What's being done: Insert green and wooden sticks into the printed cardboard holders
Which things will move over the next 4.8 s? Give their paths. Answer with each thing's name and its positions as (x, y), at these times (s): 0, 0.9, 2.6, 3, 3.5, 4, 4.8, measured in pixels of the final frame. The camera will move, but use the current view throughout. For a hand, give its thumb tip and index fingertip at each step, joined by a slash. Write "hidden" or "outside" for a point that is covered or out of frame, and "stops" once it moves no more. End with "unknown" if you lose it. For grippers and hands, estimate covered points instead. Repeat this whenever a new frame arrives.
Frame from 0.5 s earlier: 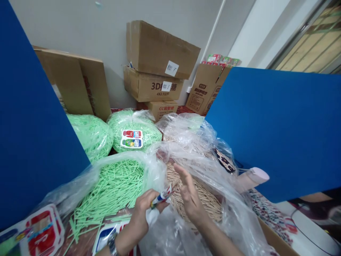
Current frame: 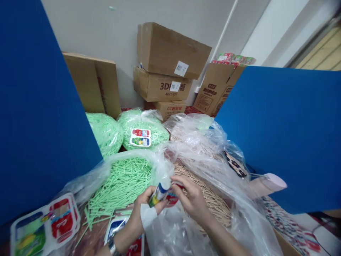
printed soda-design pouch: (163, 195) outside (117, 203) (117, 201) (115, 197) (108, 201) (36, 252)
bunch of green sticks: hidden hidden (134, 160) (127, 173) (116, 187) hidden hidden
right hand: (175, 189)/(169, 181) (115, 198)/(116, 197) (132, 158)/(128, 160) (123, 175)/(116, 178) (123, 180)/(119, 164) (125, 182)/(120, 167) (131, 235)/(132, 215)

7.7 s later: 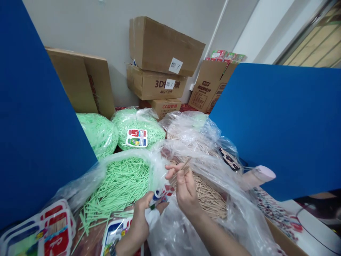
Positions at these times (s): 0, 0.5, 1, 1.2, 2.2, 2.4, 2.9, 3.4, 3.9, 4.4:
printed soda-design pouch: (161, 196) (143, 207) (104, 243) (106, 243) (103, 253) (107, 246) (107, 223) (96, 217) (83, 227) hidden
bunch of green sticks: hidden hidden hidden hidden (121, 171) (119, 170) (120, 164) (108, 192) hidden hidden
left hand: (166, 203)/(162, 207) (150, 211)/(148, 203) (114, 255)/outside outside (114, 250)/outside (116, 245)/outside (110, 232)/(99, 246) (104, 219)/(98, 231) (92, 232)/(95, 222) unknown
right hand: (181, 172)/(174, 171) (136, 211)/(146, 198) (104, 245)/(113, 232) (108, 215)/(101, 220) (118, 168)/(117, 170) (116, 169)/(116, 171) (117, 161)/(116, 162) (100, 200)/(93, 195) (106, 197)/(105, 194) (137, 236)/(135, 220)

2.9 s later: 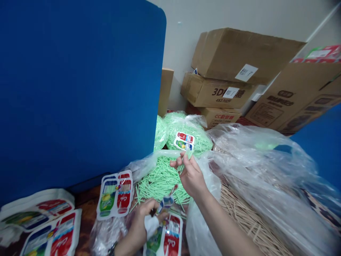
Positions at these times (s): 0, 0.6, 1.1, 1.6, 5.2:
printed soda-design pouch: (166, 203) (163, 194) (158, 198) hidden (144, 189)
bunch of green sticks: (185, 159) (176, 179) hidden hidden hidden
left hand: (163, 213)/(156, 218) (163, 199)/(159, 206) (156, 204)/(157, 198) unknown
right hand: (185, 156)/(180, 157) (171, 182)/(164, 176) (170, 182)/(167, 180) (176, 231)/(175, 215) (283, 203)/(271, 203)

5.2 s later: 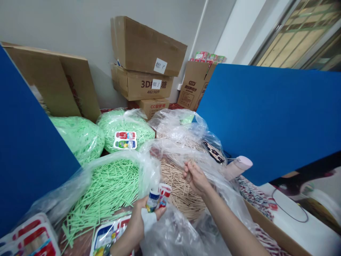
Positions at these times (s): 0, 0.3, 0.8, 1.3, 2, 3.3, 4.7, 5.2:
printed soda-design pouch: hidden (163, 193) (166, 193) (166, 193) (166, 194) (156, 198) (144, 204) (141, 208)
bunch of wooden sticks: (189, 170) (191, 163) (186, 170) (183, 177) hidden hidden hidden hidden
right hand: (188, 163)/(185, 165) (188, 163)/(184, 162) (182, 173)/(175, 172) (181, 177)/(174, 178) (178, 182)/(171, 171) (163, 184)/(158, 174) (176, 178)/(176, 177) (176, 179)/(175, 177)

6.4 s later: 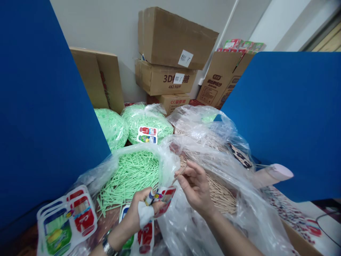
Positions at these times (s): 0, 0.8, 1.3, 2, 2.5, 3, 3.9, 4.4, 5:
printed soda-design pouch: (161, 198) (142, 214) (127, 227) (138, 224) (133, 216) (134, 198) (136, 198) (135, 191) (131, 189)
bunch of green sticks: hidden hidden hidden hidden (146, 165) (148, 157) (141, 166) (142, 174) (138, 181)
left hand: (164, 202)/(153, 206) (144, 214)/(141, 219) (128, 236)/(110, 247) (136, 233)/(123, 240) (134, 221)/(123, 233) (133, 207)/(124, 218) (136, 202)/(129, 213) (134, 198)/(134, 204) (130, 197)/(135, 194)
right hand: (181, 178)/(187, 163) (151, 208)/(149, 193) (139, 190)/(135, 189) (146, 180)/(145, 182) (143, 162)/(143, 166) (142, 155)/(143, 156) (135, 172)/(131, 174) (137, 178)/(129, 171) (131, 186)/(127, 175)

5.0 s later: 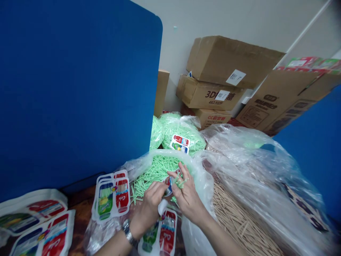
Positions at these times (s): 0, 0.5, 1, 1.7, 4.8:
printed soda-design pouch: (168, 187) (169, 187) (163, 190) (160, 195) (122, 183)
left hand: (166, 194)/(171, 193) (168, 191)/(168, 195) (162, 196)/(160, 190) (159, 197)/(155, 194) unknown
right hand: (173, 184)/(168, 173) (179, 181)/(175, 166) (177, 183)/(178, 184) (172, 189)/(172, 190) (218, 197)/(217, 194)

